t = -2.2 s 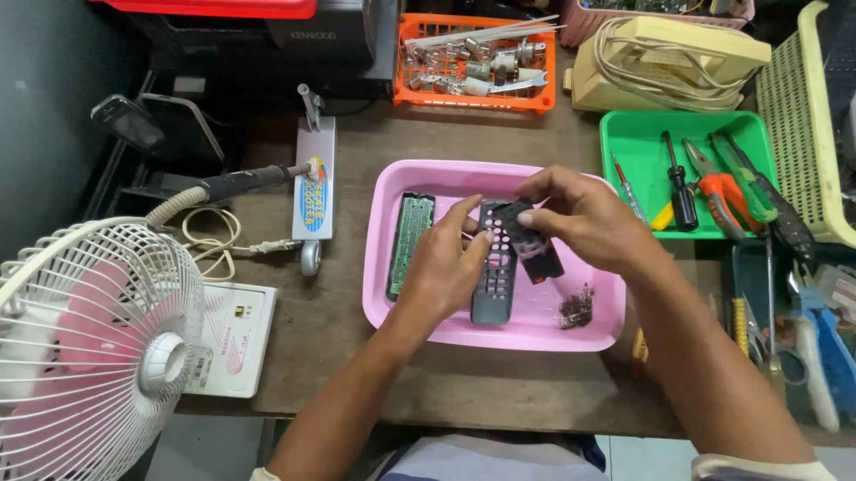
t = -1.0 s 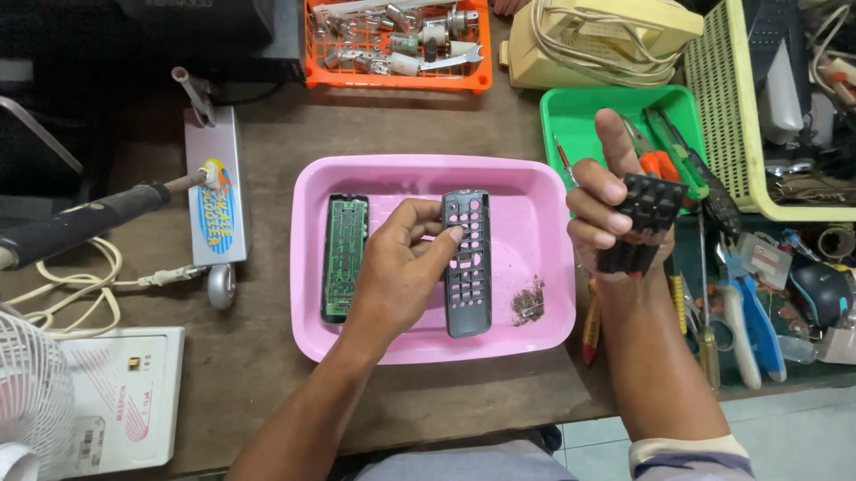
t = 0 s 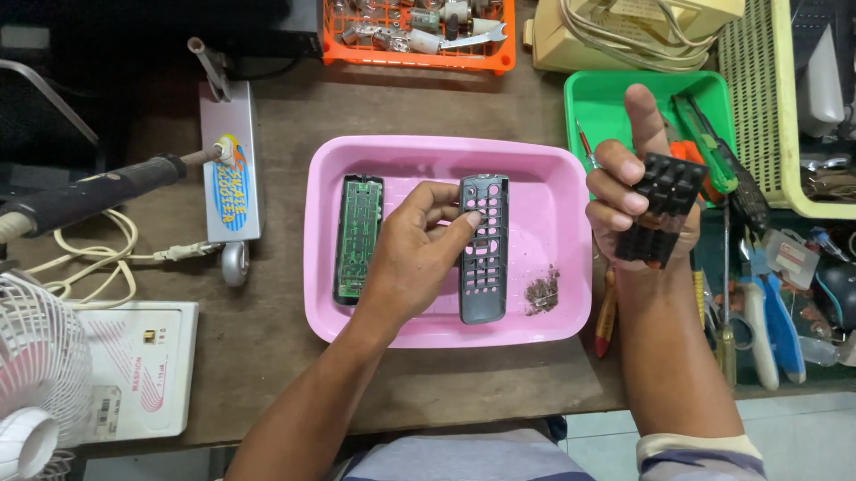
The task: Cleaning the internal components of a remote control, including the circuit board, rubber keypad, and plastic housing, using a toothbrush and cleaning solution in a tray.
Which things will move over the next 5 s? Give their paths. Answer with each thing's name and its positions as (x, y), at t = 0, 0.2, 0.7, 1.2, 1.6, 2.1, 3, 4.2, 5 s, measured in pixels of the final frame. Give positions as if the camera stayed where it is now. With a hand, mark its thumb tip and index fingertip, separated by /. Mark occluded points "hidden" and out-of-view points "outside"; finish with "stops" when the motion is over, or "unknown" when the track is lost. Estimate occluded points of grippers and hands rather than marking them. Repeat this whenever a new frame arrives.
gray remote front housing: (483, 249) (484, 250) (486, 254) (491, 262) (501, 267) (488, 281) (494, 269) (498, 255) (498, 266)
black rubber keypad: (659, 210) (659, 211) (659, 209) (577, 218) (564, 181) (547, 201) (544, 235) (497, 237) (497, 257)
left hand: (475, 217)/(472, 200) (477, 217)/(473, 201) (478, 222)/(476, 203) (479, 234)/(472, 191) (482, 234)/(506, 201) (498, 239)/(507, 223) (477, 240)/(512, 205) (466, 211)/(485, 184) (477, 224)/(492, 201)
right hand: (674, 153)/(639, 92) (685, 155)/(636, 93) (695, 182)/(634, 91) (596, 197)/(581, 174) (608, 167)/(611, 144) (591, 184)/(619, 139) (562, 270)/(551, 216) (487, 261)/(505, 217) (509, 221)/(508, 199)

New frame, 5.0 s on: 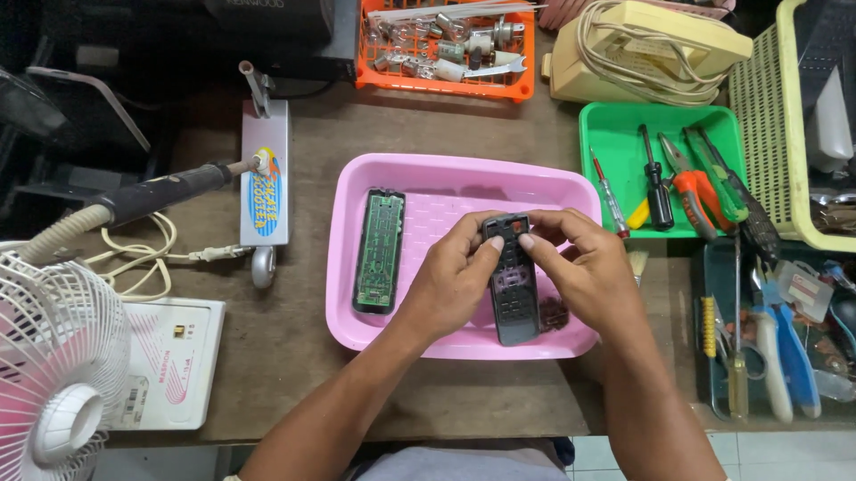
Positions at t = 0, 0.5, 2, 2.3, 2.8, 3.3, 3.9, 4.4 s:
left hand: (493, 239)/(508, 218) (499, 241)/(513, 215) (498, 244)/(509, 237) (494, 243)/(507, 239) (495, 245)/(505, 244) (493, 243)/(503, 243) (494, 241)/(506, 230) (491, 239)/(504, 230)
right hand: (523, 238)/(523, 217) (527, 234)/(525, 221) (529, 241)/(523, 240) (526, 242)/(519, 240) (527, 242)/(518, 238) stops

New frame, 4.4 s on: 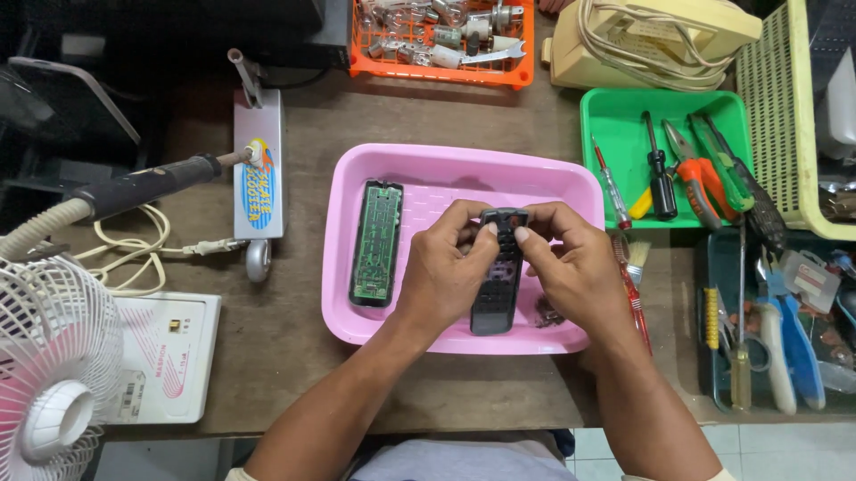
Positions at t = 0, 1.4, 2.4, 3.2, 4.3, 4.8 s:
gray remote front housing: (498, 270) (510, 248) (499, 230) (504, 223) (505, 239) (503, 244)
black rubber keypad: (500, 266) (510, 244) (499, 225) (504, 218) (505, 233) (505, 238)
left hand: (488, 231)/(501, 221) (494, 254)/(502, 213) (486, 245)/(486, 198) (489, 253)/(489, 192) (489, 243)/(496, 216) (488, 237)/(493, 227)
right hand: (522, 233)/(515, 223) (524, 232)/(527, 209) (508, 269)/(504, 227) (512, 252)/(509, 220) (517, 234)/(512, 229) (515, 235)/(511, 235)

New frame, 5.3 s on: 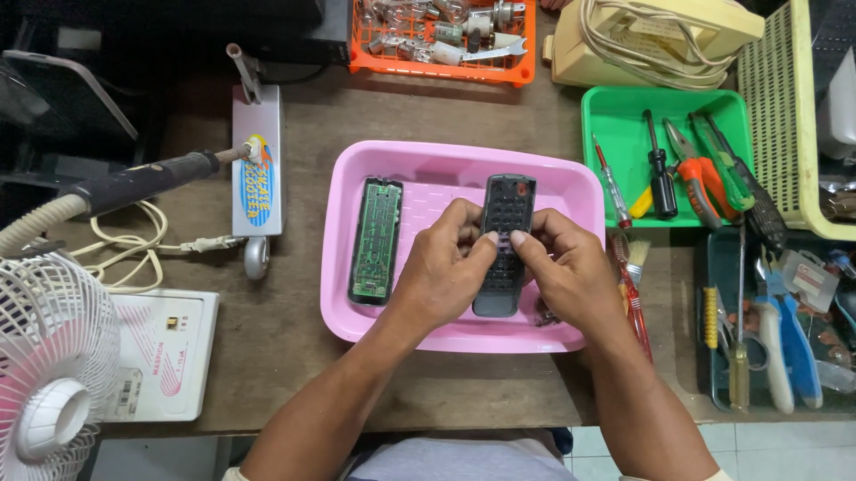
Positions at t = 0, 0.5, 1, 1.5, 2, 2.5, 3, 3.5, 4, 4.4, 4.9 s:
gray remote front housing: (504, 244) (521, 235) (525, 231) (515, 242) (513, 236) (494, 201) (494, 199) (493, 201) (495, 204) (508, 212) (513, 228)
black rubber keypad: (504, 239) (514, 235) (525, 231) (516, 242) (514, 236) (496, 201) (495, 199) (494, 201) (497, 204) (509, 212) (513, 228)
left hand: (490, 235)/(494, 227) (499, 229)/(516, 207) (501, 225)/(506, 208) (504, 224)/(512, 230) (499, 219)/(507, 221) (502, 233)/(499, 219) (499, 232)/(499, 218) (500, 232)/(500, 217) (502, 235)/(504, 220) (506, 243)/(511, 225) (505, 223)/(507, 210)
right hand: (516, 233)/(509, 232) (531, 224)/(525, 214) (550, 213)/(524, 218) (541, 228)/(528, 243) (538, 223)/(529, 236) (514, 254)/(506, 225) (523, 245)/(505, 221) (524, 249)/(506, 222) (522, 254)/(506, 230) (533, 241)/(516, 239) (528, 232)/(515, 233)

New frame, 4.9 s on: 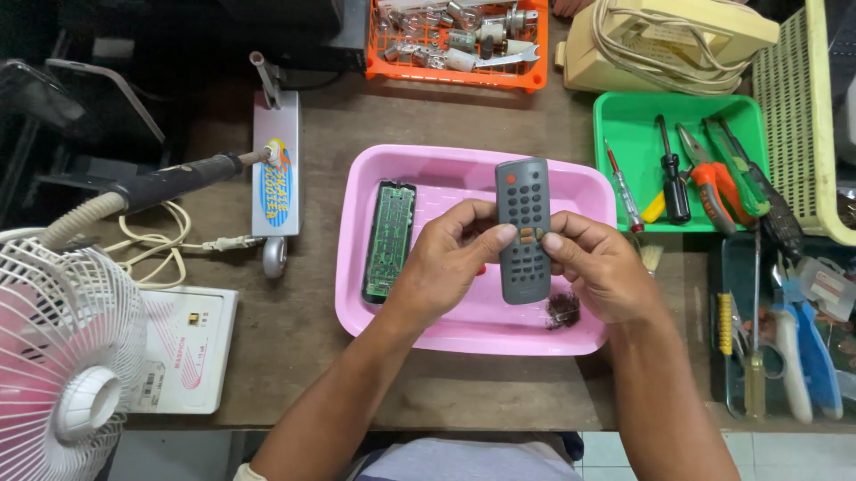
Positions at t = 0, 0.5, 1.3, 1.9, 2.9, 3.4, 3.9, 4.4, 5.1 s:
gray remote front housing: (524, 231) (612, 168) (563, 193) (562, 208) (577, 205) (546, 227) (533, 235) (531, 237) (526, 244)
black rubber keypad: (524, 231) (609, 169) (562, 193) (562, 207) (579, 200) (547, 221) (533, 230) (532, 233) (526, 239)
left hand: (516, 226)/(518, 214) (449, 194)/(462, 234) (518, 246)/(512, 239) (511, 250)/(505, 246) (528, 263)/(525, 226) (526, 250)/(523, 214) (515, 237)/(526, 221) (513, 239)/(526, 227) (510, 236)/(513, 221)
right hand: (539, 235)/(525, 236) (618, 189)/(617, 182) (577, 200)/(579, 179) (579, 203)/(594, 178) (554, 218)/(607, 166) (569, 228)/(553, 187) (557, 236)/(541, 204) (554, 237)/(536, 206) (552, 244)/(532, 212)

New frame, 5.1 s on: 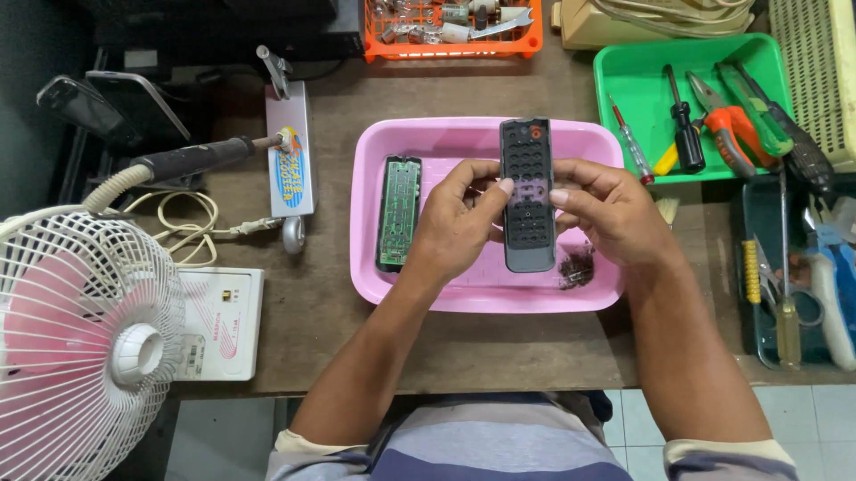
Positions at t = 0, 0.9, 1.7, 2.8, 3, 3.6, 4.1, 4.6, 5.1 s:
gray remote front housing: (527, 195) (512, 210) (484, 205) (508, 245) (507, 248) stops
black rubber keypad: (527, 190) (511, 205) (484, 198) (510, 240) (511, 245) stops
red toothbrush: (682, 267) (682, 267) (669, 260) (597, 208) (567, 202) (565, 203) (571, 186) (573, 211) (569, 218)
left hand: (508, 184)/(512, 172) (512, 186)/(517, 183) (493, 185)/(495, 166) (513, 204)/(526, 192) (516, 200)/(525, 197) (518, 202)/(536, 200) (519, 206)/(530, 205) (519, 231)/(540, 206) (521, 232)/(543, 208)
right hand: (555, 193)/(533, 166) (538, 206)/(516, 176) (649, 242)/(674, 246) (606, 227)/(599, 201) (585, 221)/(573, 194) (594, 221)/(577, 198) (593, 207)/(582, 180) (595, 228)/(590, 213) (593, 235)/(583, 221)

